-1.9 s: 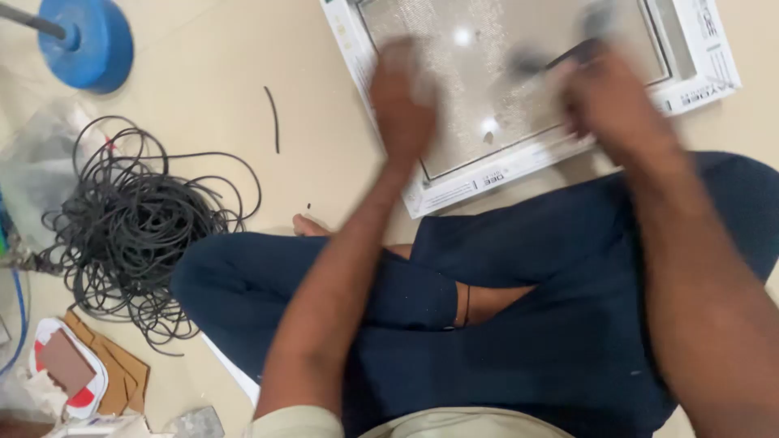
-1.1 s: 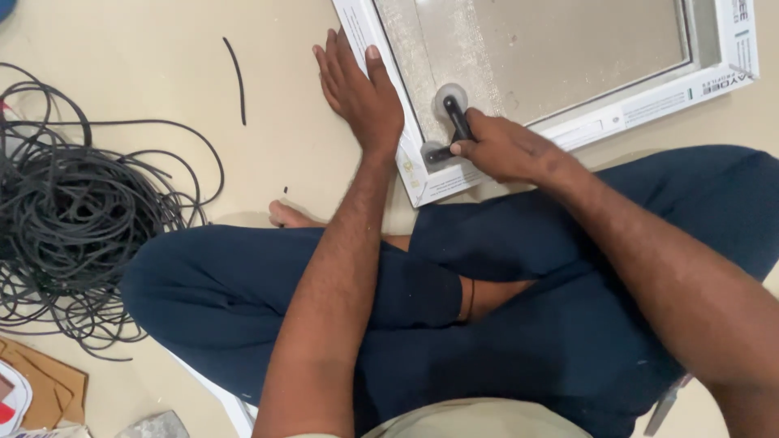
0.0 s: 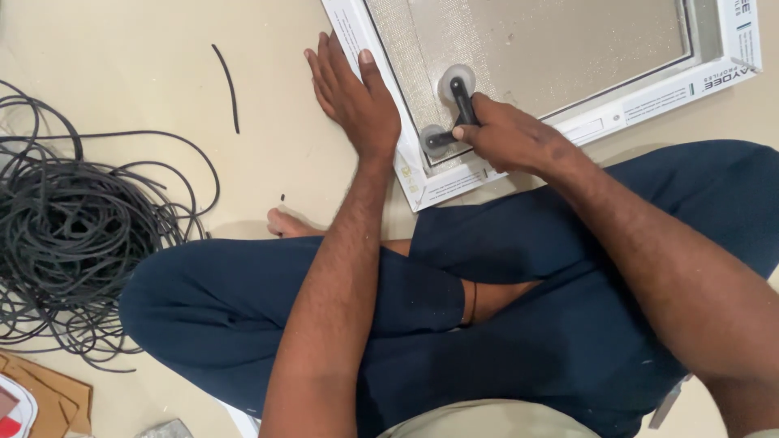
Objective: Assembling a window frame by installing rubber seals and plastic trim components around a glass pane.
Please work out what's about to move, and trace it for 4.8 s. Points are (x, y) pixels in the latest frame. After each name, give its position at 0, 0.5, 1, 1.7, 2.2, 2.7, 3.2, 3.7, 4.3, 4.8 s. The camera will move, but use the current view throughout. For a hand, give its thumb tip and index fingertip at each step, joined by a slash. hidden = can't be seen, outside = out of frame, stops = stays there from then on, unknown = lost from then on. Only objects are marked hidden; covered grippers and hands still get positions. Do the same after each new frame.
white window frame with pane: (542, 51) (544, 51) (543, 54) (542, 51) (536, 47) (521, 39) (557, 40) outside (432, 6) (436, 26)
black two-wheeled spline roller: (467, 125) (470, 123) (459, 101) (418, 43) (390, 4) (462, 134) (675, 78) (735, 72) (421, 134) (386, 132)
left hand: (365, 56)/(333, 34) (366, 51)/(334, 30) (370, 53)/(337, 31) (376, 54)/(342, 31) (369, 61)/(333, 42) (365, 58)/(330, 38) (401, 167)/(429, 135) (529, 174)/(509, 131) (273, 68)/(252, 49) (289, 71)/(260, 46)
right hand: (456, 127)/(473, 132) (457, 126)/(473, 134) (446, 106)/(464, 107) unknown

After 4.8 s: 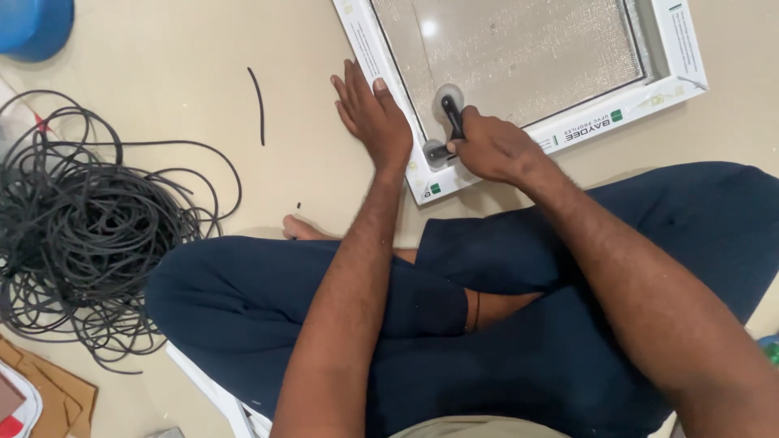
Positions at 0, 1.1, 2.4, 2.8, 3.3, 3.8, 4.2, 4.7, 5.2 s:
white window frame with pane: (511, 51) (502, 51) (501, 74) (503, 78) (502, 84) (505, 80) (507, 71) (507, 60) (478, 49)
black two-wheeled spline roller: (460, 137) hidden (451, 138) (451, 142) (448, 145) (439, 111) (401, 30) outside (419, 113)
left hand: (378, 82)/(354, 61) (370, 86)/(344, 62) (371, 78)/(347, 54) (371, 81)/(348, 57) (373, 80)/(350, 55) (372, 83)/(349, 59) (373, 89)/(351, 65) (375, 92)/(350, 68) (362, 87)/(337, 66)

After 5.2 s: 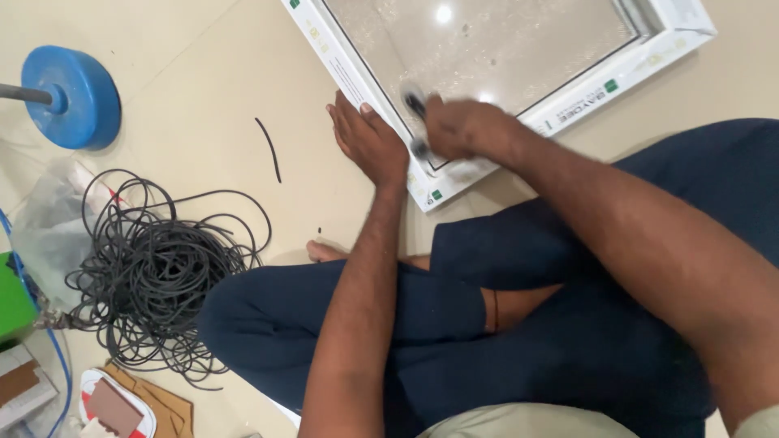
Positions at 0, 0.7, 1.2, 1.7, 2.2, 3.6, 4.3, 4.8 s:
white window frame with pane: (481, 46) (509, 69) (538, 75) (527, 78) (517, 80) (527, 98) (535, 108) (534, 109)
black two-wheeled spline roller: (428, 124) (472, 104) (455, 100) (457, 98) (452, 114) (482, 145) stops
left hand: (367, 108)/(341, 93) (399, 111)/(356, 82) (409, 142)/(379, 86) (424, 152)/(357, 79) (421, 157)/(356, 83) (400, 137)/(367, 92) (403, 147)/(369, 103) (404, 143)/(377, 105)
right hand: (434, 129)/(446, 109) (460, 125)/(466, 109) (459, 104)/(475, 84) (459, 105)/(480, 91) (461, 110)/(480, 100) (471, 157)/(483, 162) (475, 154)/(489, 154) (474, 156)/(484, 159)

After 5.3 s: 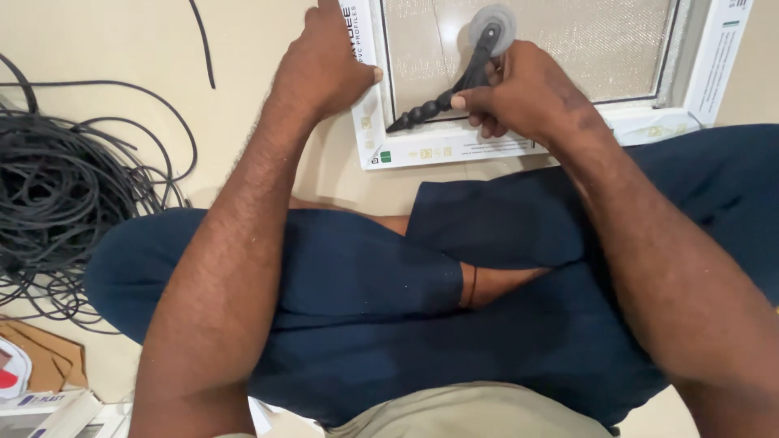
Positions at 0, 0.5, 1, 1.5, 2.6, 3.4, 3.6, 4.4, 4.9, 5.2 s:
white window frame with pane: (536, 51) (534, 46) (529, 36) (533, 21) outside outside outside (480, 21) outside outside
black two-wheeled spline roller: (469, 83) (468, 81) (458, 68) outside outside (550, 32) (406, 112) (370, 47) (373, 64) (374, 74)
left hand: (372, 73)/outside (370, 76)/outside (369, 74)/outside (319, 70)/outside (438, 109)/(438, 48) (284, 29)/outside (279, 25)/outside (284, 13)/outside (287, 10)/outside (286, 3)/outside
right hand: (459, 104)/(478, 109) (458, 99)/(471, 101) (453, 85)/(469, 66) outside outside (535, 39)/(551, 8) (397, 125)/(408, 94) (355, 51)/(377, 39) outside outside

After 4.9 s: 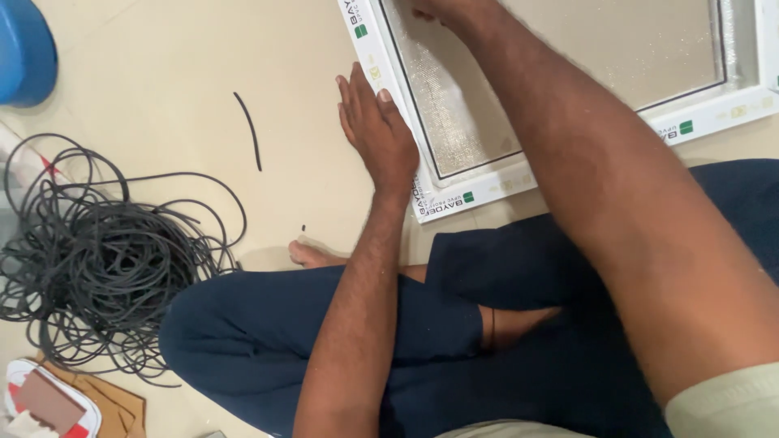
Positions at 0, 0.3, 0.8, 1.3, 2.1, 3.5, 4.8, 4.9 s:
white window frame with pane: (554, 61) (561, 54) (562, 68) (579, 75) (581, 84) (566, 109) stops
black two-wheeled spline roller: (456, 125) (457, 133) (460, 145) (490, 73) (471, 114) (483, 154) (456, 156) (461, 156)
left hand: (383, 95)/(359, 67) (382, 89)/(358, 62) (380, 86)/(353, 60) (383, 84)/(358, 58) (409, 77)/(365, 52) (401, 95)/(358, 64) stops
right hand: (397, 28)/(413, 39) (400, 22)/(416, 35) (458, 158)/(477, 131) (475, 84)/(485, 58) (481, 121)/(494, 103) (476, 164)/(487, 176) (460, 169)/(482, 163) (465, 170)/(488, 166)

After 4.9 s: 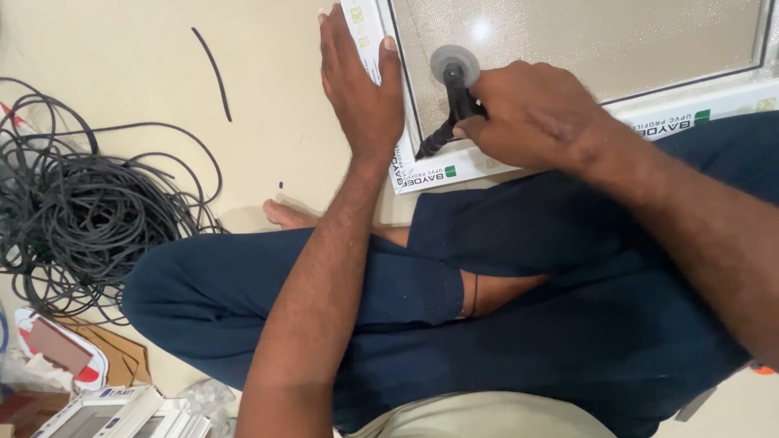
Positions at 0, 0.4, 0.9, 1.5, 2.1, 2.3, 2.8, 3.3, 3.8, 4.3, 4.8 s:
black two-wheeled spline roller: (459, 112) (474, 108) (451, 124) (463, 118) (469, 101) (469, 100) (468, 80) (467, 78) (455, 79) (465, 76) (474, 63)
right hand: (464, 128)/(489, 122) (476, 115)/(496, 126) (462, 140)/(484, 125) (465, 123)/(487, 125) (470, 109)/(492, 114) (470, 109)/(490, 114) (467, 92)/(493, 93) (466, 91)/(493, 91) (457, 89)/(482, 90) (466, 92)/(496, 94) (473, 78)/(498, 80)

